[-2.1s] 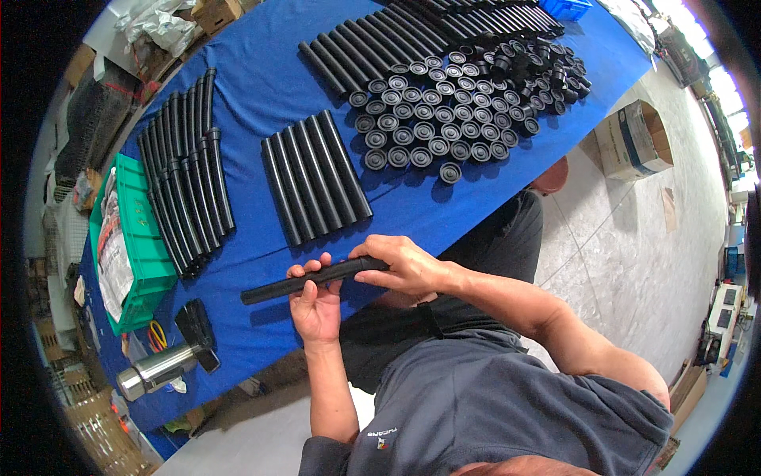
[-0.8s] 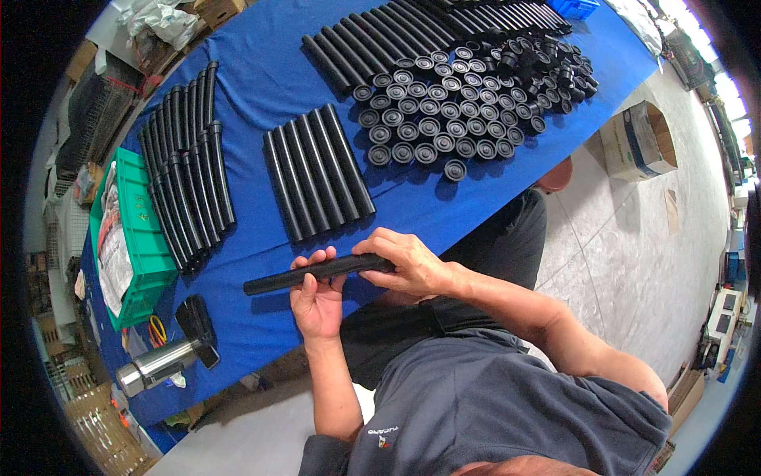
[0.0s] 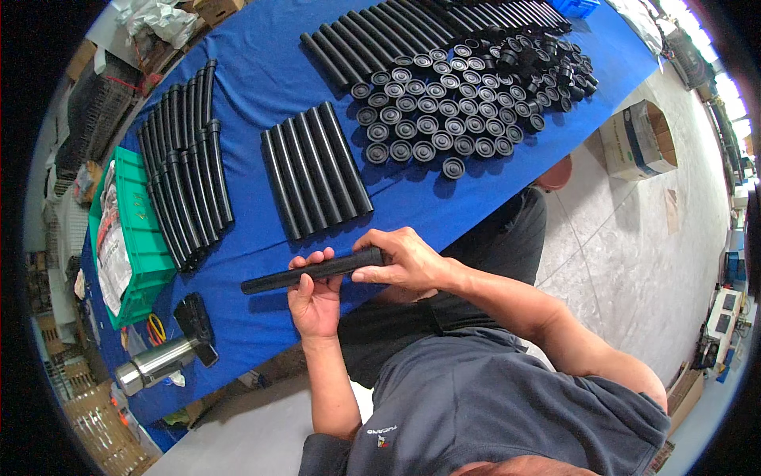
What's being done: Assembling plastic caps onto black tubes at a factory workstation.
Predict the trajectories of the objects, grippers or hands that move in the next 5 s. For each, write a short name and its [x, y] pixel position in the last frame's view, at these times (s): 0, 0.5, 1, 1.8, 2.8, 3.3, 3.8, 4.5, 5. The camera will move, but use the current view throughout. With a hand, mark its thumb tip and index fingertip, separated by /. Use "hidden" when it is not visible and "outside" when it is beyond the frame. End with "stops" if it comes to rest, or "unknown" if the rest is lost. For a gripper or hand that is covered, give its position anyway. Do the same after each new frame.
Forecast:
black tube with plastic end cap: [314, 271] [318, 271] [314, 272] [319, 270] [324, 266] [325, 298] [214, 324] [177, 107] [178, 124]
left hand: [306, 278]/[301, 259] [307, 277]/[302, 258] [301, 280]/[300, 259] [305, 277]/[303, 258] [303, 282]/[299, 264] [292, 340]/[290, 320] [209, 319]/[205, 297] [183, 99]/[169, 98] [179, 115]/[171, 117]
right hand: [361, 277]/[359, 246] [361, 273]/[362, 245] [362, 274]/[360, 249] [360, 273]/[360, 245] [369, 259]/[367, 237] [344, 281]/[325, 257] [340, 349]/[315, 341] [363, 360]/[348, 363] [365, 357]/[347, 364]

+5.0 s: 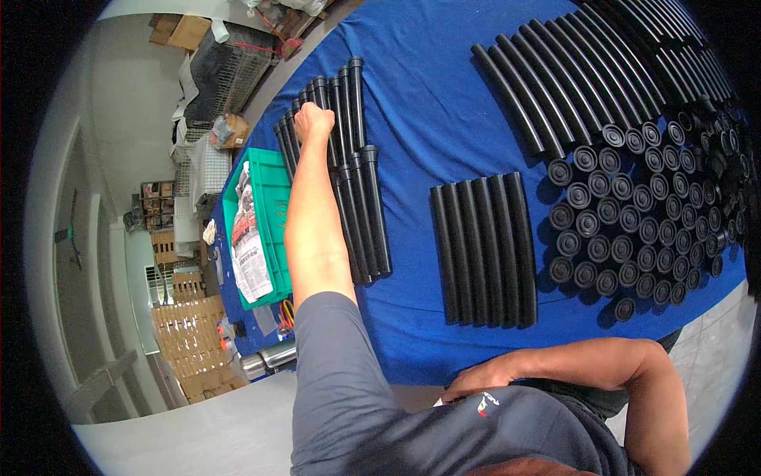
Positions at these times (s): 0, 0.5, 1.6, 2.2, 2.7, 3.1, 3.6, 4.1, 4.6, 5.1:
left hand: [325, 114]/[316, 112] [343, 95]/[328, 80] [360, 88]/[354, 73] [386, 112]/[367, 106] [376, 117]/[357, 109] [364, 218]/[345, 197] [334, 271]/[320, 262] [330, 250]/[319, 250] stops
right hand: [468, 417]/[452, 411] [466, 419]/[449, 413] [465, 415]/[452, 410] [463, 411]/[454, 399] [462, 413]/[453, 401] [468, 412]/[459, 402] [463, 399]/[453, 384] [379, 243]/[390, 218] [377, 181]/[398, 153] [380, 174]/[392, 140]

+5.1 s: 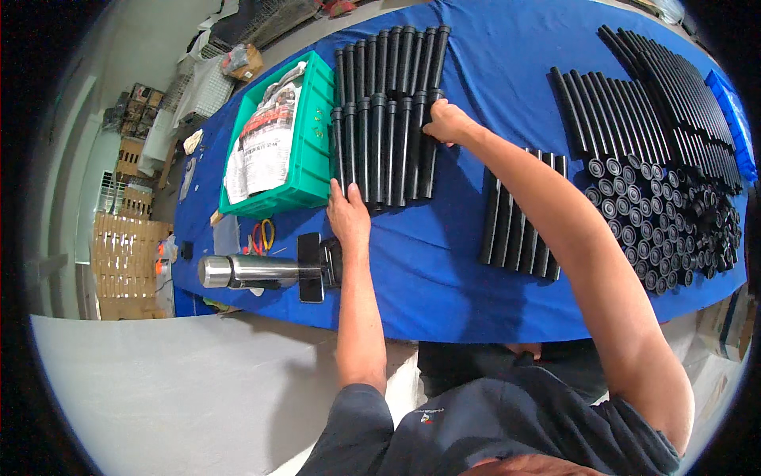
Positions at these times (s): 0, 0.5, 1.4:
left hand: [351, 183]/[332, 179] [348, 189]/[328, 185] [438, 258]/[428, 244]
right hand: [427, 127]/[446, 106] [432, 114]/[454, 101] [497, 341]/[496, 339]

